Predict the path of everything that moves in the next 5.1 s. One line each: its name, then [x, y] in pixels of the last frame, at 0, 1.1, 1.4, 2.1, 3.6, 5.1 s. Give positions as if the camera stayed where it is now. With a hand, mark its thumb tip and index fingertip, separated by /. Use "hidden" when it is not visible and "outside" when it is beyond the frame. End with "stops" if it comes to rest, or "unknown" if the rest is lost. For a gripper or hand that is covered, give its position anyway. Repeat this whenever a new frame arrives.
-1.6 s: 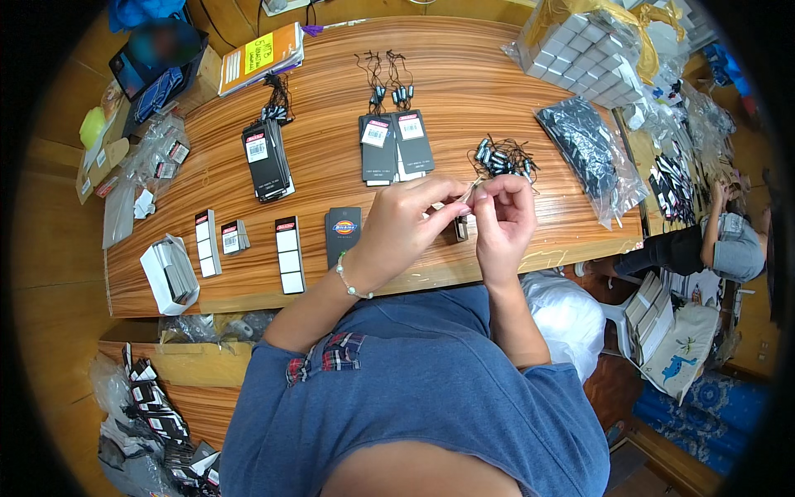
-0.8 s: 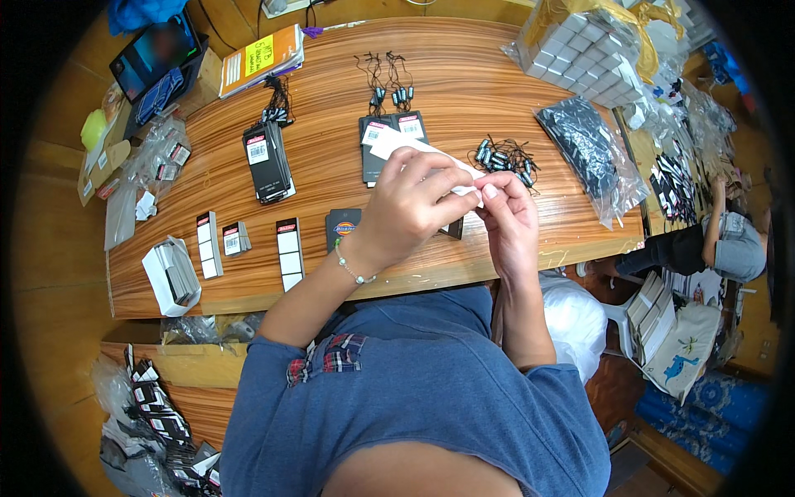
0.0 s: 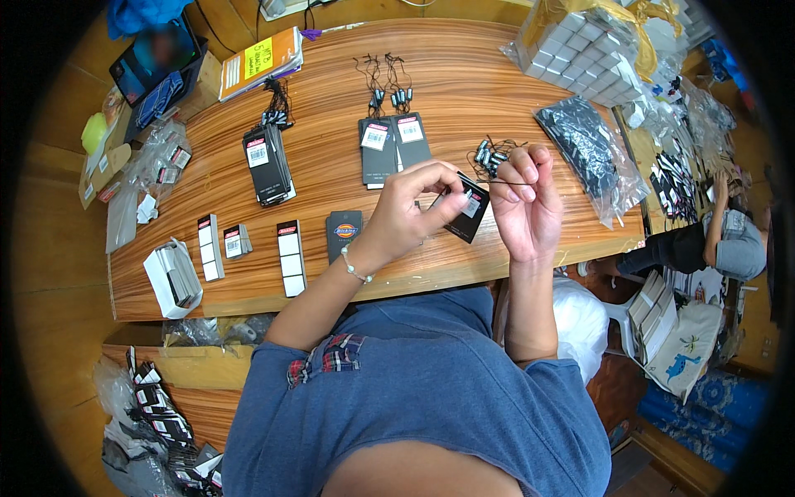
black hang tag set with string: [465, 209] [457, 208] [460, 230] [452, 233] [382, 154] [378, 150]
black Dickies hang tag: [343, 236] [343, 236] [343, 236] [343, 236] [343, 236] [319, 247]
left hand: [461, 202]/[459, 196] [458, 191]/[467, 176] [452, 197]/[469, 185] [472, 199]/[484, 173] [374, 141]/[358, 110] [331, 242]/[320, 212]
right hand: [553, 161]/[546, 156] [485, 192]/[495, 166] [484, 198]/[494, 178] [482, 202]/[473, 191] [384, 33]/[376, 42] [418, 223]/[417, 203]

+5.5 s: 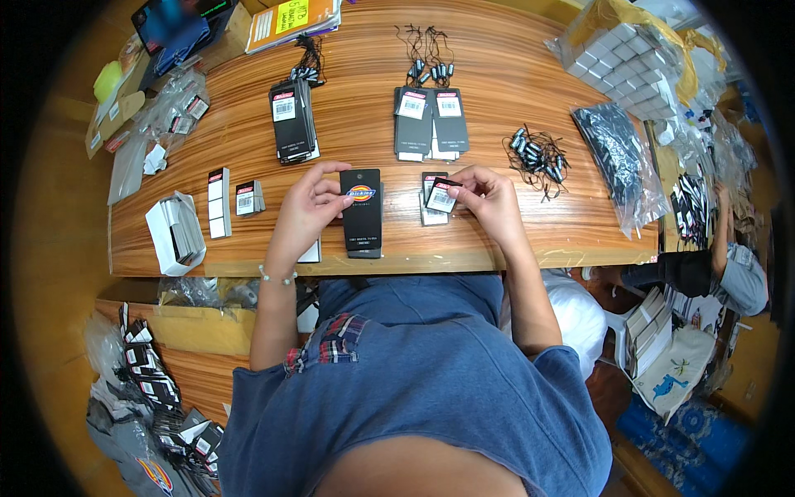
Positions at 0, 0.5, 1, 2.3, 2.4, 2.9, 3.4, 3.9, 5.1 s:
black Dickies hang tag: [361, 209] [427, 220] [437, 220] [510, 255] [507, 263] [495, 192] [493, 183] [496, 175] [487, 186]
small barcode tag: [443, 195] [421, 201] [428, 202] [518, 251] [514, 259] [494, 186] [492, 176] hidden hidden
black string with plastic seal: hidden hidden [555, 173] [537, 207] [534, 218] [518, 210] [499, 200] [482, 205] [499, 203]
left hand: [353, 200]/[350, 169] [409, 207]/[409, 174] [420, 205]/[423, 177] [511, 244]/[520, 236] [506, 254]/[515, 246] [480, 187]/[484, 172] [481, 177]/[483, 161] [485, 183]/[492, 171] [473, 199]/[483, 183]
right hand: [448, 192]/[450, 184] [544, 176]/[538, 178] [569, 170]/[572, 172] [564, 190]/[567, 179] [577, 181]/[579, 169] [576, 186]/[581, 174] [511, 182]/[513, 181] [507, 182]/[513, 181] [606, 167]/[601, 161]

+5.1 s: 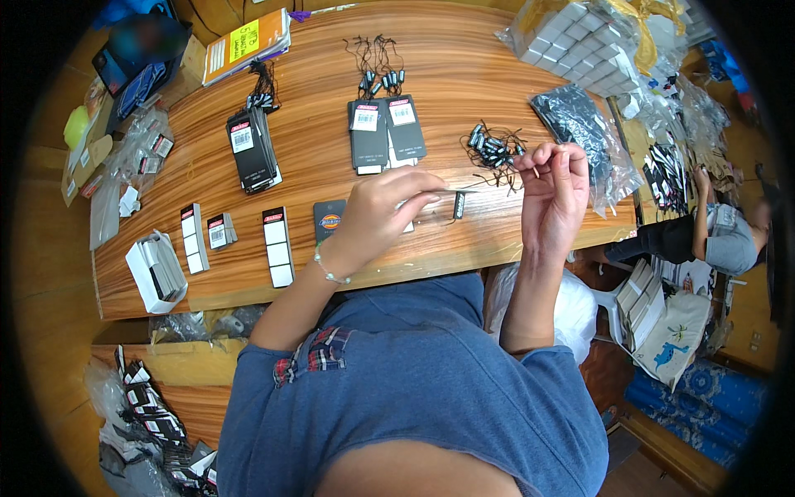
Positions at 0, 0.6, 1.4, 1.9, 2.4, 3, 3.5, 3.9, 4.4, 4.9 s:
black Dickies hang tag: [441, 191] [482, 204] [451, 222] [459, 219] [456, 216] [481, 199] [474, 191] [458, 193] [447, 218] [427, 226]
black string with plastic seal: [458, 205] [483, 205] [452, 218] [454, 217] [448, 227] [465, 197] [465, 188] [464, 176] [467, 180] [466, 198]
long white label tag: [278, 247] [277, 246] [423, 206] [443, 197] [420, 158] hidden hidden hidden hidden hidden
left hand: [433, 205]/[441, 187] [279, 243]/[267, 206] [432, 187]/[424, 173] [454, 196]/[459, 180] [448, 194]/[460, 187] [446, 187]/[450, 181] [462, 194]/[460, 180] [464, 182]/[462, 168] [452, 175]/[462, 169] [462, 189]/[465, 189]
right hand: [565, 154]/[559, 148] [550, 183]/[550, 166] [460, 196]/[471, 185] [474, 190]/[490, 179] [481, 181]/[476, 166] [566, 162]/[557, 157] [575, 162]/[568, 156] [517, 174]/[516, 168] [483, 187]/[487, 170] [475, 194]/[481, 180]

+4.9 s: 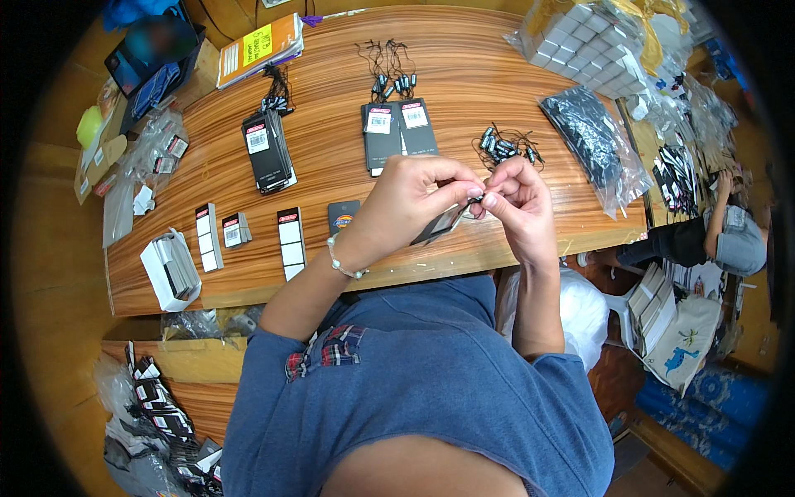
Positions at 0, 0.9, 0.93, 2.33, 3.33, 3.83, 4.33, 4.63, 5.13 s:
black Dickies hang tag: [439, 225] [470, 191] [471, 186] [381, 136] stops
small barcode tag: hidden [473, 182] [474, 179] [378, 120] stops
black string with plastic seal: [476, 198] [515, 132] [515, 131] [386, 94] hidden hidden hidden hidden hidden
black Dickies hang tag: [343, 220] [343, 220] [343, 220] [343, 220] [342, 237] [337, 234] [397, 237] [415, 231] [427, 231]
small barcode tag: hidden hidden hidden [407, 192] [407, 198] [413, 202] [401, 224] [416, 218] [425, 218]
left hand: [473, 189]/[475, 189] [461, 180]/[466, 158] [460, 178]/[464, 157] [343, 190]/[336, 163] [341, 234]/[331, 198] [331, 218]/[326, 198] [379, 222]/[374, 204] [402, 217]/[397, 200] [408, 215]/[406, 201]
right hand: [485, 193]/[491, 180] [529, 130]/[504, 132] [528, 128]/[503, 129] [394, 31]/[393, 38] [414, 205]/[415, 181] [420, 198]/[421, 184] [400, 219]/[405, 199] [489, 176]/[489, 169] [532, 157]/[536, 159]

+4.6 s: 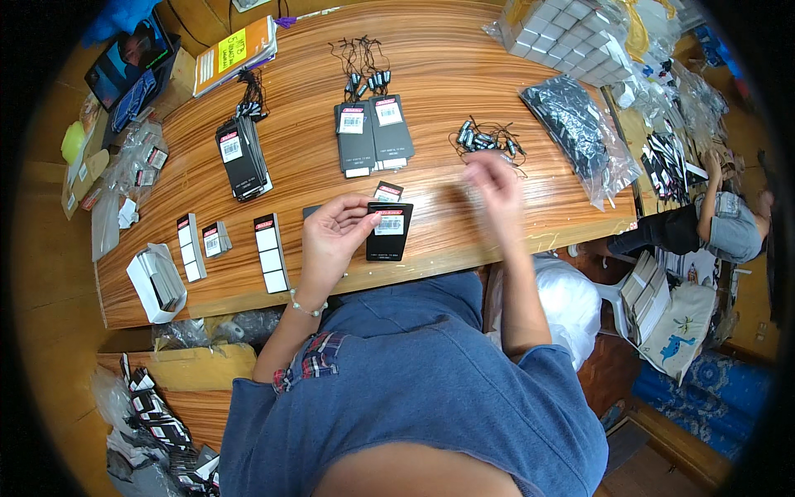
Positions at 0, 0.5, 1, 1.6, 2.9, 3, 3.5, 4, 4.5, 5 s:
black Dickies hang tag: [388, 234] [401, 232] [396, 241] [461, 220] [423, 178] [423, 178] [431, 180] [421, 160] [412, 149] [473, 222]
small barcode tag: [389, 220] [399, 220] [394, 231] [463, 216] [423, 176] [422, 176] hidden hidden hidden hidden
black string with plastic seal: hidden hidden [510, 148] [521, 148] [438, 204] [440, 194] [425, 209] [420, 209] [439, 220] [458, 233]
left hand: [378, 219]/[372, 202] [384, 216]/[382, 201] [382, 226]/[382, 213] [459, 209]/[465, 200] [419, 175]/[414, 164] [418, 174]/[413, 163] [424, 183]/[423, 169] [421, 188]/[428, 176] [443, 212]/[451, 205] [347, 212]/[342, 179]
right hand: [468, 172]/[468, 165] [515, 150]/[519, 152] [513, 138]/[519, 139] [530, 142]/[530, 129] [448, 185]/[452, 181] [447, 184]/[451, 181] [447, 182]/[454, 181] [454, 175]/[454, 161] [475, 173]/[475, 172] [546, 171]/[546, 157]

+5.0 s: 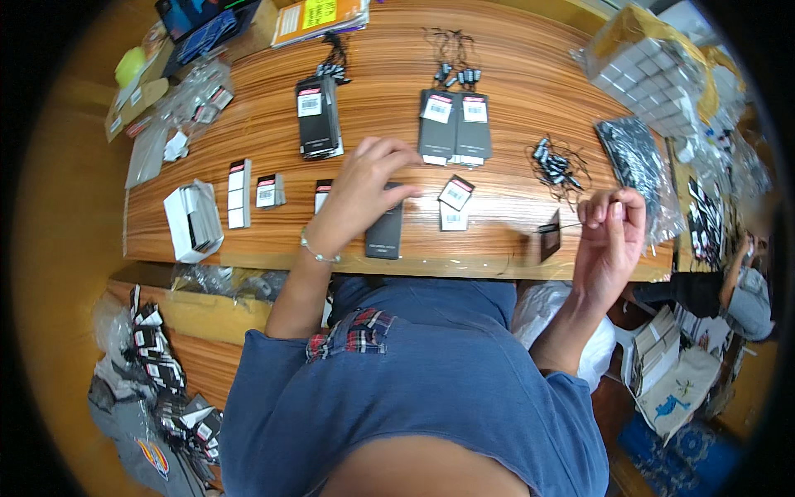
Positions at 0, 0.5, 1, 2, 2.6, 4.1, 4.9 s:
black Dickies hang tag: [549, 236] [541, 228] [515, 221] [517, 224] [515, 220] [555, 205] [534, 232]
black string with plastic seal: [528, 242] [543, 234] [501, 219] [500, 215] [527, 222] [542, 200] [540, 191]
long white label tag: [323, 195] [326, 219] [468, 193] [540, 189] [512, 130] hidden [519, 214]
left hand: [418, 196]/[421, 163] [327, 214]/[323, 177] [463, 183]/[461, 164] [518, 202]/[527, 191] [518, 193]/[532, 186] [541, 213]/[542, 194] [531, 198]/[548, 182]
right hand: [618, 206]/[621, 193] [612, 204]/[617, 191] [529, 205]/[537, 190] [541, 193]/[550, 180] [552, 183]/[549, 172] [650, 196]/[649, 187] [556, 206]/[567, 194]

